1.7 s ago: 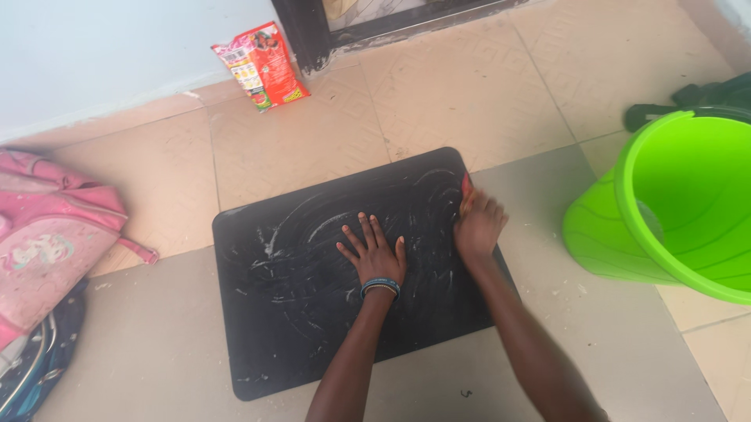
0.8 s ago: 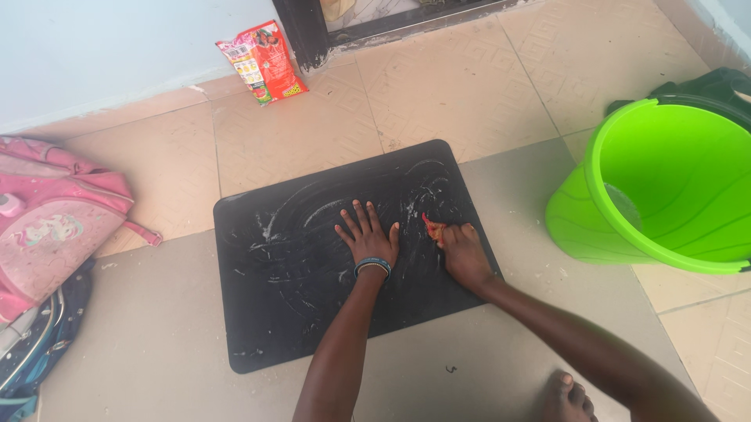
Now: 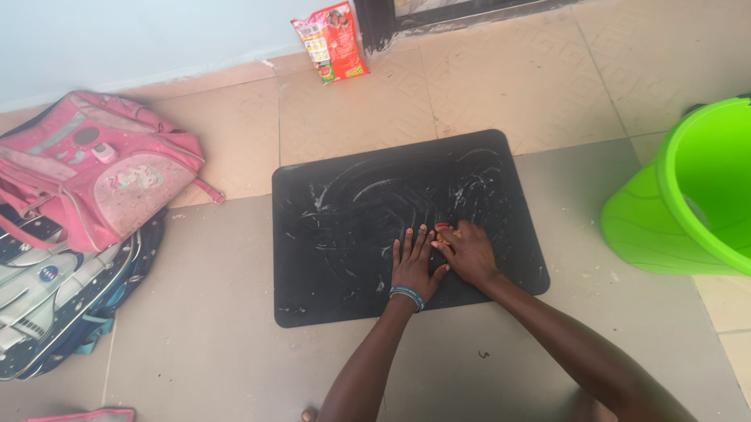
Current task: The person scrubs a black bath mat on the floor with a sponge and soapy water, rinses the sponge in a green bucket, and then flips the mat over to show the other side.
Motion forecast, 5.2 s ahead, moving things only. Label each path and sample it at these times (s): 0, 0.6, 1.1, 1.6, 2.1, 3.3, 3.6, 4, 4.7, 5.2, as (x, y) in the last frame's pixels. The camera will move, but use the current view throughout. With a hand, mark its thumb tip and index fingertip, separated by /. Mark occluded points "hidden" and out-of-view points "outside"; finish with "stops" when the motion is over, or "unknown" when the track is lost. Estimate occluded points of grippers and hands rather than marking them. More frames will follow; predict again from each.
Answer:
red and orange net sponge: (444, 232) hidden hidden (450, 194) (440, 212) (430, 227) (393, 228) (401, 209) (419, 194) (442, 187)
left hand: (448, 265)/(429, 228) (402, 253)/(382, 227) (398, 251)/(388, 227) (405, 249)/(392, 225) (409, 244)/(389, 221) (422, 250)/(400, 224) (417, 254)/(403, 227) (422, 247)/(405, 222) (422, 247)/(404, 220) (421, 247)/(398, 221)
right hand: (437, 245)/(442, 232) (413, 251)/(423, 256) (429, 222)/(432, 226) (453, 197)/(463, 206) (448, 208)/(456, 214) (422, 225)/(428, 232) (403, 230)/(398, 218) (411, 209)/(411, 203) (424, 199)/(424, 189) (448, 197)/(444, 189)

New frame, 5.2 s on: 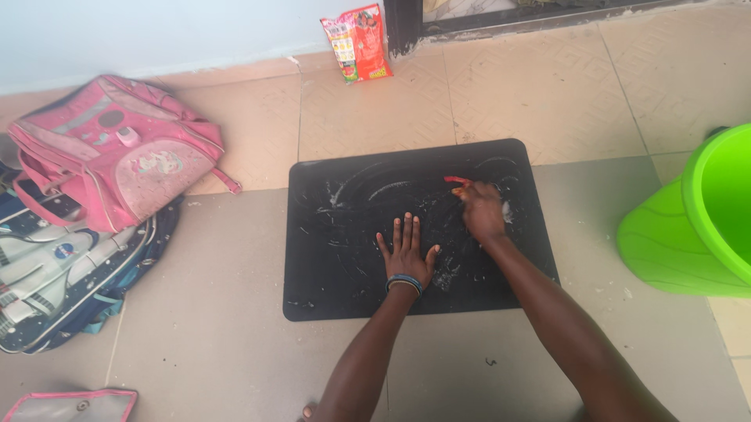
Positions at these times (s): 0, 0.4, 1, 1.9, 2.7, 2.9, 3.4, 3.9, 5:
red and orange net sponge: (460, 186) (455, 208) (448, 231) (525, 262) (451, 265) (433, 263) (413, 229) (397, 216) (338, 218)
left hand: (436, 245)/(414, 218) (432, 249)/(415, 221) (449, 256)/(428, 226) (455, 265)/(450, 237) (394, 237)/(395, 214) (395, 238)/(390, 210) (391, 251)/(390, 224) (361, 241)/(353, 222) (313, 227)/(304, 211)
right hand: (466, 197)/(462, 188) (469, 224)/(461, 211) (458, 248)/(447, 234) (491, 282)/(493, 283) (489, 226)/(479, 219) (437, 280)/(427, 259) (417, 230)/(415, 210) (413, 228)/(401, 203) (360, 233)/(335, 225)

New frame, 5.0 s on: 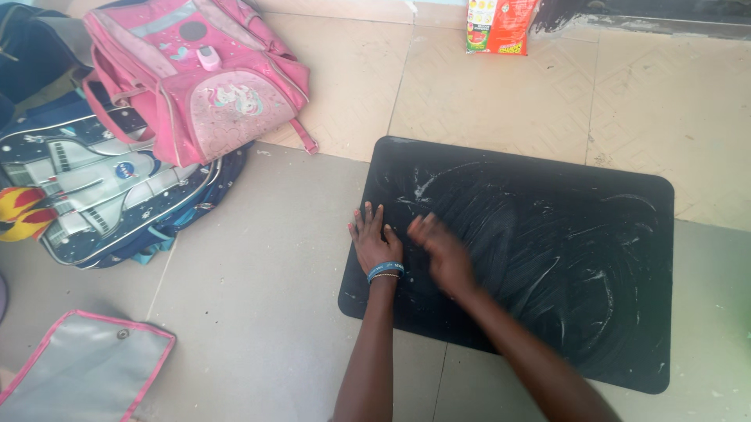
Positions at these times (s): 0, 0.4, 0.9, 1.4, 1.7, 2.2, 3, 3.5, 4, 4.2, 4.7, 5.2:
red and orange net sponge: (417, 225) (432, 173) (366, 223) hidden hidden hidden (364, 247) (379, 345) (444, 307) (457, 313) (497, 316) outside
left hand: (386, 227)/(379, 205) (381, 215)/(376, 209) (335, 210)/(351, 199) (389, 218)/(377, 204) (373, 215)/(371, 202) (330, 220)/(346, 210) (330, 221)/(349, 216) (352, 225)/(356, 223) (367, 241)/(348, 235) (371, 246)/(355, 238) (430, 237)/(420, 225) outside/(745, 300)
right hand: (438, 249)/(413, 234) (452, 178)/(436, 160) (387, 233)/(366, 219) (431, 145)/(434, 126) (378, 157)/(363, 150) (375, 264)/(363, 258) (377, 257)/(364, 258) (381, 335)/(370, 337) (438, 314)/(443, 303) (444, 318)/(437, 293) (466, 303)/(467, 304) outside

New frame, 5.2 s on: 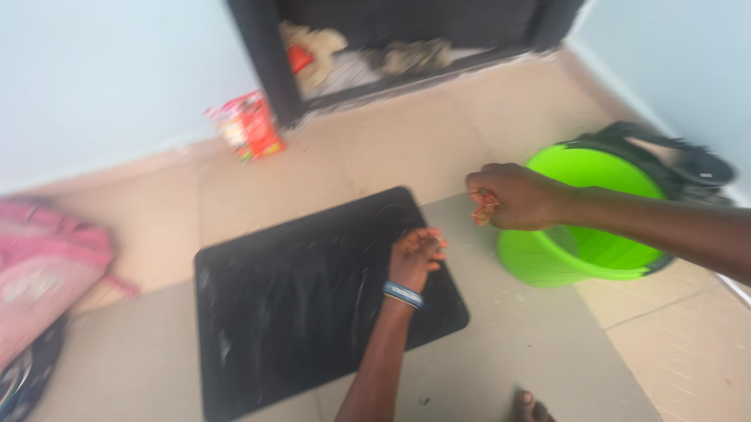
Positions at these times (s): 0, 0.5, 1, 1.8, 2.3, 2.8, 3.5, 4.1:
red and orange net sponge: (485, 205) (550, 233) (504, 252) (506, 216) (515, 264) (538, 218) (518, 253) (554, 218)
green plastic bucket: (584, 217) (561, 228) (558, 242) (559, 240) (557, 236) (551, 227) (581, 250) (578, 249)
left hand: (436, 236)/(438, 232) (508, 237)/(501, 232) (504, 247)/(496, 244) (501, 241)/(495, 237) (516, 240)/(506, 240) (507, 239)/(502, 225) (527, 247)/(521, 240) (523, 254)/(517, 245)
right hand: (497, 216)/(487, 202) (559, 234)/(555, 227) (506, 256)/(505, 236) (506, 213)/(513, 209) (498, 247)/(489, 246) (508, 202)/(503, 199) (513, 252)/(510, 252) (533, 210)/(531, 218)

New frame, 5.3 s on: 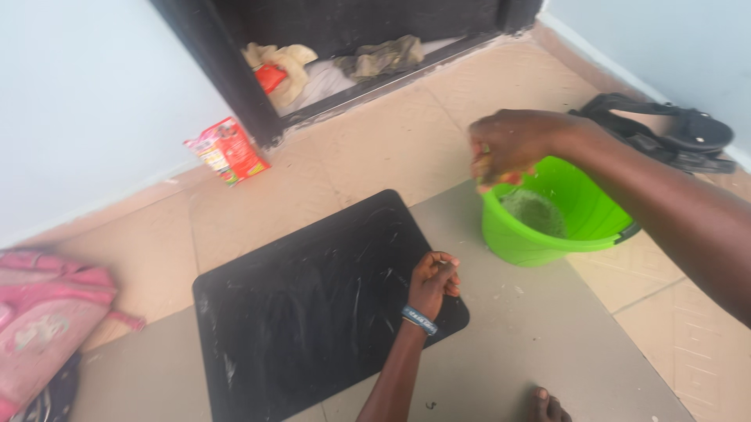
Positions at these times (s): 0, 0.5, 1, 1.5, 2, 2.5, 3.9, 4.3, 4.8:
red and orange net sponge: (490, 171) (300, 308) (253, 317) (332, 358) (315, 344) (310, 327) (295, 308) (312, 246) (321, 234)
left hand: (454, 259)/(453, 259) (307, 315)/(296, 298) (241, 332)/(237, 339) (252, 318)/(252, 314) (279, 339)/(252, 332) (281, 324)/(258, 320) (293, 317)/(270, 307) (297, 300)/(264, 304) (293, 297)/(263, 301)
right hand: (486, 187)/(491, 165) (254, 263)/(288, 261) (250, 231)/(282, 251) (307, 332)/(291, 320) (331, 344)/(320, 342) (324, 329)/(314, 321) (312, 310)/(302, 310) (327, 240)/(320, 237) (343, 228)/(327, 222)

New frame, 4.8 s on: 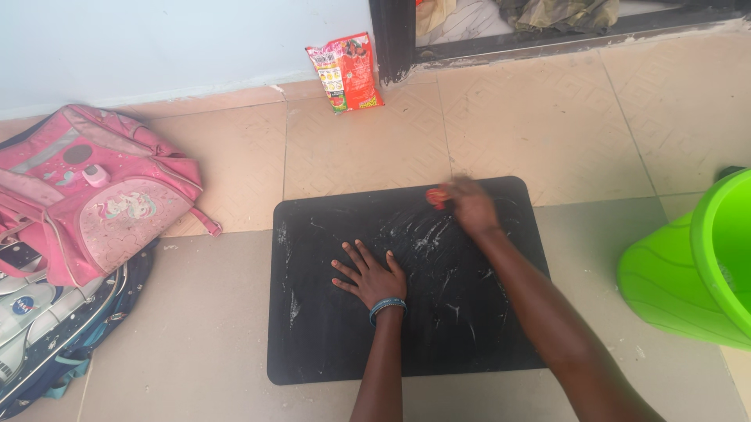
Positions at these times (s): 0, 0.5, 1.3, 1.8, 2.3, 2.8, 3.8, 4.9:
red and orange net sponge: (439, 197) (416, 255) (486, 264) (486, 305) (512, 310) (496, 245) (481, 199) (528, 322)
left hand: (387, 253)/(355, 242) (390, 253)/(356, 243) (430, 250)/(387, 233) (463, 255)/(421, 231) (464, 255)/(424, 232) (464, 253)/(425, 231) (456, 251)/(425, 233) (510, 337)/(502, 294)
right hand: (462, 198)/(447, 184) (426, 270)/(411, 262) (507, 270)/(489, 255) (507, 322)/(496, 308) (524, 336)/(523, 331) (492, 274)/(491, 266) (497, 207)/(484, 200) (533, 353)/(522, 335)

